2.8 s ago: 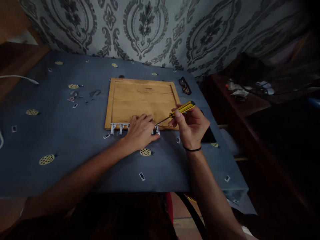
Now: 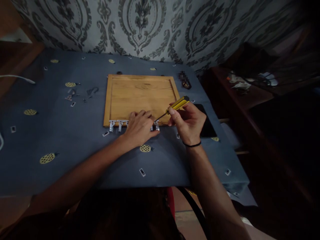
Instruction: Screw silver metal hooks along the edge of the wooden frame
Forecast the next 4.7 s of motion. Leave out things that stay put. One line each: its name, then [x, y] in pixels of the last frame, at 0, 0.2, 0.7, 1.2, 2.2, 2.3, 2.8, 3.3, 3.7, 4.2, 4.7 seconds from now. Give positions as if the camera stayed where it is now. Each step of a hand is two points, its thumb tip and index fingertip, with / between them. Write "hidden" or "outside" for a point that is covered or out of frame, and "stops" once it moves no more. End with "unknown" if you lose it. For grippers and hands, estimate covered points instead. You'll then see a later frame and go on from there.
yellow and black screwdriver: [175, 107] [175, 106] [177, 107] [176, 107] [180, 108] [180, 108] [177, 107] [182, 108] [180, 108] [177, 107] [173, 108]
right hand: [164, 110]/[169, 107] [164, 110]/[168, 107] [165, 109]/[178, 112] [170, 107]/[169, 103] [172, 107]/[174, 110] [173, 106]/[174, 110] [169, 109]/[169, 106] [172, 106]/[180, 112] [171, 106]/[178, 112] [166, 109]/[174, 110] [163, 113]/[165, 107]

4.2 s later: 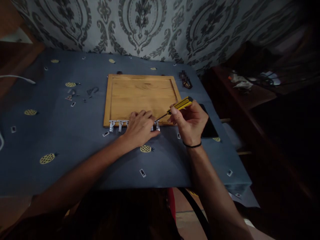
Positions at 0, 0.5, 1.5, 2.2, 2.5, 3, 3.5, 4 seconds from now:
yellow and black screwdriver: [178, 107] [173, 108] [179, 108] [177, 108] [177, 110] [189, 109] [181, 109] [179, 109]
right hand: [166, 109]/[175, 110] [164, 113]/[166, 107] [168, 108]/[175, 112] [164, 111]/[168, 107] [169, 111]/[165, 107] [178, 108]/[177, 110] [170, 108]/[172, 110] [169, 110]/[168, 108]

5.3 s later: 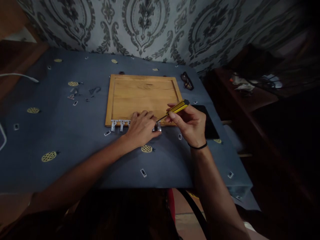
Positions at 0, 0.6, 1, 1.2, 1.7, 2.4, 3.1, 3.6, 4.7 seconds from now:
yellow and black screwdriver: [176, 109] [177, 111] [188, 107] [183, 108] [180, 108] [178, 110] [187, 108] [184, 107] [181, 109]
right hand: [167, 114]/[167, 108] [162, 114]/[169, 114] [178, 106]/[179, 107] [172, 108]/[175, 108] [166, 110]/[172, 108] [163, 111]/[171, 112] [173, 107]/[177, 107] [172, 107]/[175, 107] [167, 113]/[170, 109]

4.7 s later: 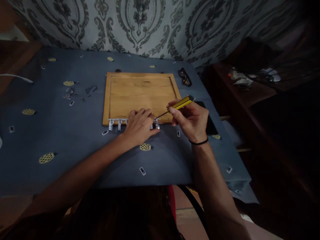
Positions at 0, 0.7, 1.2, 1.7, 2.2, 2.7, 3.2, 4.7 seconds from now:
yellow and black screwdriver: [178, 106] [181, 104] [179, 105] [180, 106] [177, 107] [179, 109] [184, 109] [183, 110]
right hand: [164, 111]/[168, 106] [168, 105]/[172, 104] [164, 106]/[169, 105] [165, 108]/[169, 108] [163, 109]/[167, 109] [166, 111]/[168, 113] [172, 109]/[173, 110] [169, 111]/[170, 113]

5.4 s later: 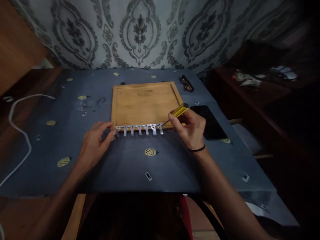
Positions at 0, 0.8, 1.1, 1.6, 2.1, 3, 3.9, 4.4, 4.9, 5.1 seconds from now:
yellow and black screwdriver: [178, 113] [174, 115] [176, 115] [179, 116] [179, 116] [178, 117] [180, 120] [182, 120] [185, 124] [186, 125]
left hand: [113, 130]/[115, 126] [66, 135]/[73, 132] [72, 127]/[78, 124] [82, 107]/[84, 101] [92, 111]/[96, 111] [90, 111]/[92, 115] [88, 119]/[91, 123] [87, 116]/[91, 118] [147, 120]/[148, 122] [153, 122]/[157, 124]
right hand: [167, 115]/[170, 120] [163, 116]/[169, 117] [164, 116]/[170, 116] [166, 117]/[172, 116] [165, 117]/[172, 117] [163, 116]/[173, 117] [167, 119]/[174, 120] [171, 119]/[174, 120] [174, 122]/[174, 124] [174, 123]/[174, 123]

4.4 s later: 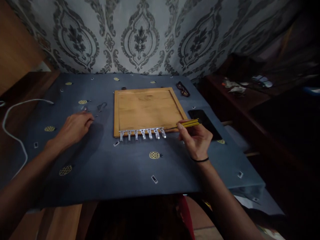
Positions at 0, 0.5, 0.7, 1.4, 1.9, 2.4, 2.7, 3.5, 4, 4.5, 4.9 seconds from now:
yellow and black screwdriver: [186, 125] [188, 129] stops
left hand: [90, 121]/[93, 123] [152, 125]/[154, 127] [157, 127]/[161, 129] [160, 129]/[164, 132] [160, 128]/[163, 130] [158, 127]/[162, 132] [159, 128]/[163, 132] [159, 128]/[163, 133] [160, 130]/[158, 128] [164, 140]/[158, 131] [165, 139]/[158, 131]
right hand: [176, 124]/[178, 124] [178, 127]/[177, 129] [178, 128]/[178, 128] [178, 130]/[179, 126] stops

